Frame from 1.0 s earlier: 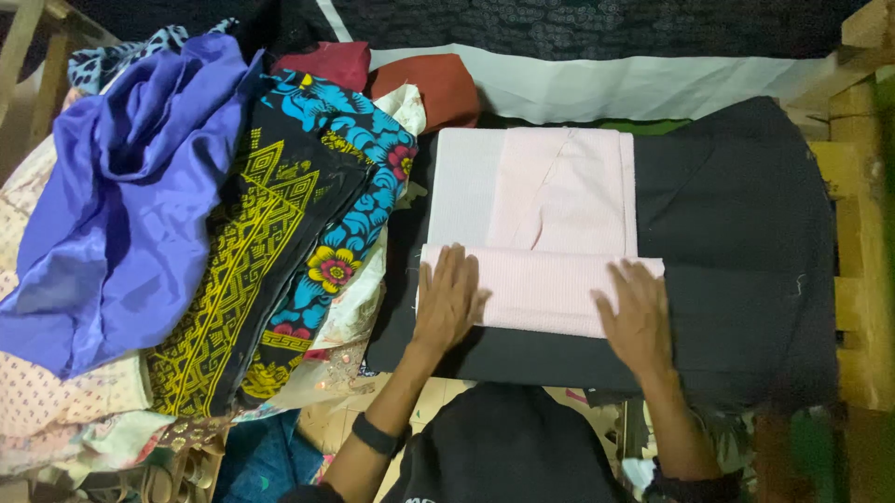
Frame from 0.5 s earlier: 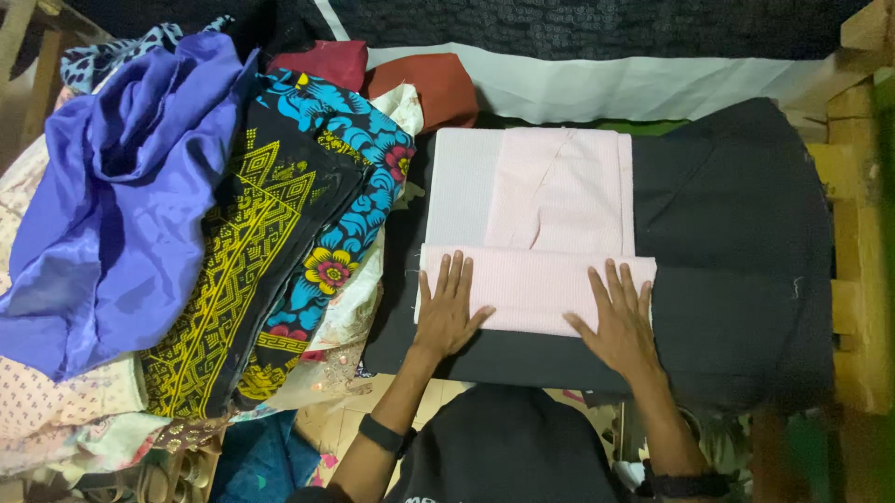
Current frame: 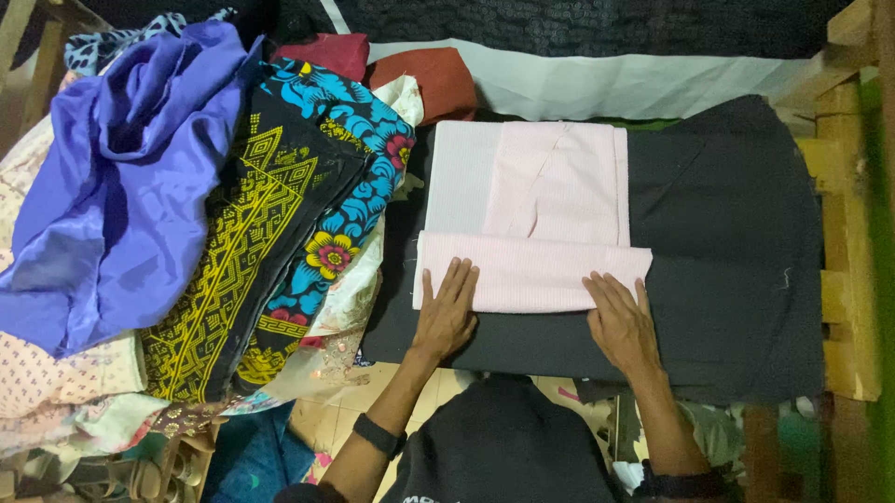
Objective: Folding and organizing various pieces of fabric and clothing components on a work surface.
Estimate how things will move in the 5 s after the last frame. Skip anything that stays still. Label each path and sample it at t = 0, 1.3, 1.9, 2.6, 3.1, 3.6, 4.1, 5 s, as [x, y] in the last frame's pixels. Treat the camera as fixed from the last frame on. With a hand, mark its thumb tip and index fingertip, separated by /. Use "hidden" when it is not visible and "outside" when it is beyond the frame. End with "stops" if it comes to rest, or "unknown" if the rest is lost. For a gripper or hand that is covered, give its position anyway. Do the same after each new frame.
light pink ribbed fabric: [545, 232] [548, 271] [551, 236] [554, 219] [547, 220] [552, 221] [543, 215] [538, 213]
left hand: [469, 316]/[473, 269] [464, 346]/[449, 335] [463, 256]/[442, 255] [503, 268]/[485, 225] [520, 222]/[505, 216] [490, 197]/[484, 196] [513, 190]/[513, 182] [465, 170]/[454, 162]
right hand: [595, 312]/[588, 278] [615, 360]/[622, 344] [616, 259]/[636, 252] [576, 266]/[586, 235] [555, 239]/[563, 220] [557, 241]/[560, 228] stops

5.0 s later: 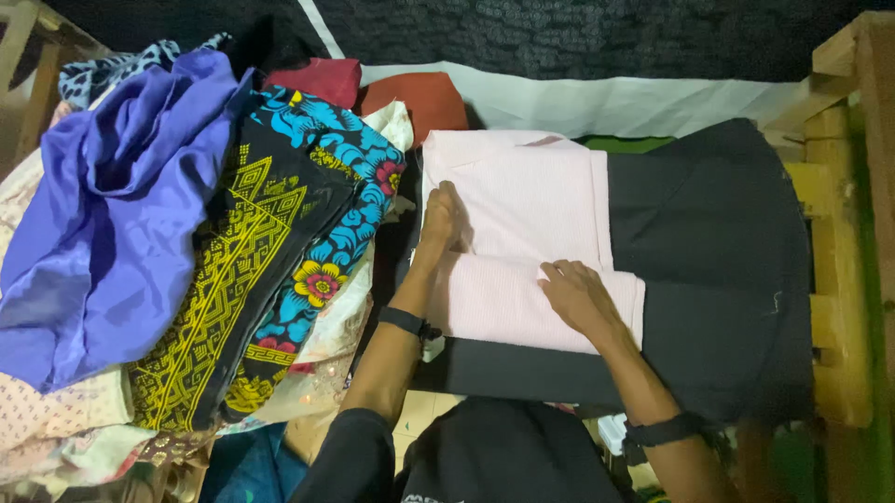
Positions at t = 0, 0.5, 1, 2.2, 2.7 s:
light pink ribbed fabric: [526, 246] [518, 248] [512, 262] [523, 300] [527, 302]
left hand: [454, 200]/[444, 192] [480, 317]/[484, 269] [456, 341]/[478, 307] [470, 267]/[461, 241] [473, 198]/[469, 153]
right hand: [542, 281]/[543, 267] [536, 347]/[543, 293] [563, 349]/[537, 310] [574, 431]/[551, 390] [571, 432]/[551, 388]

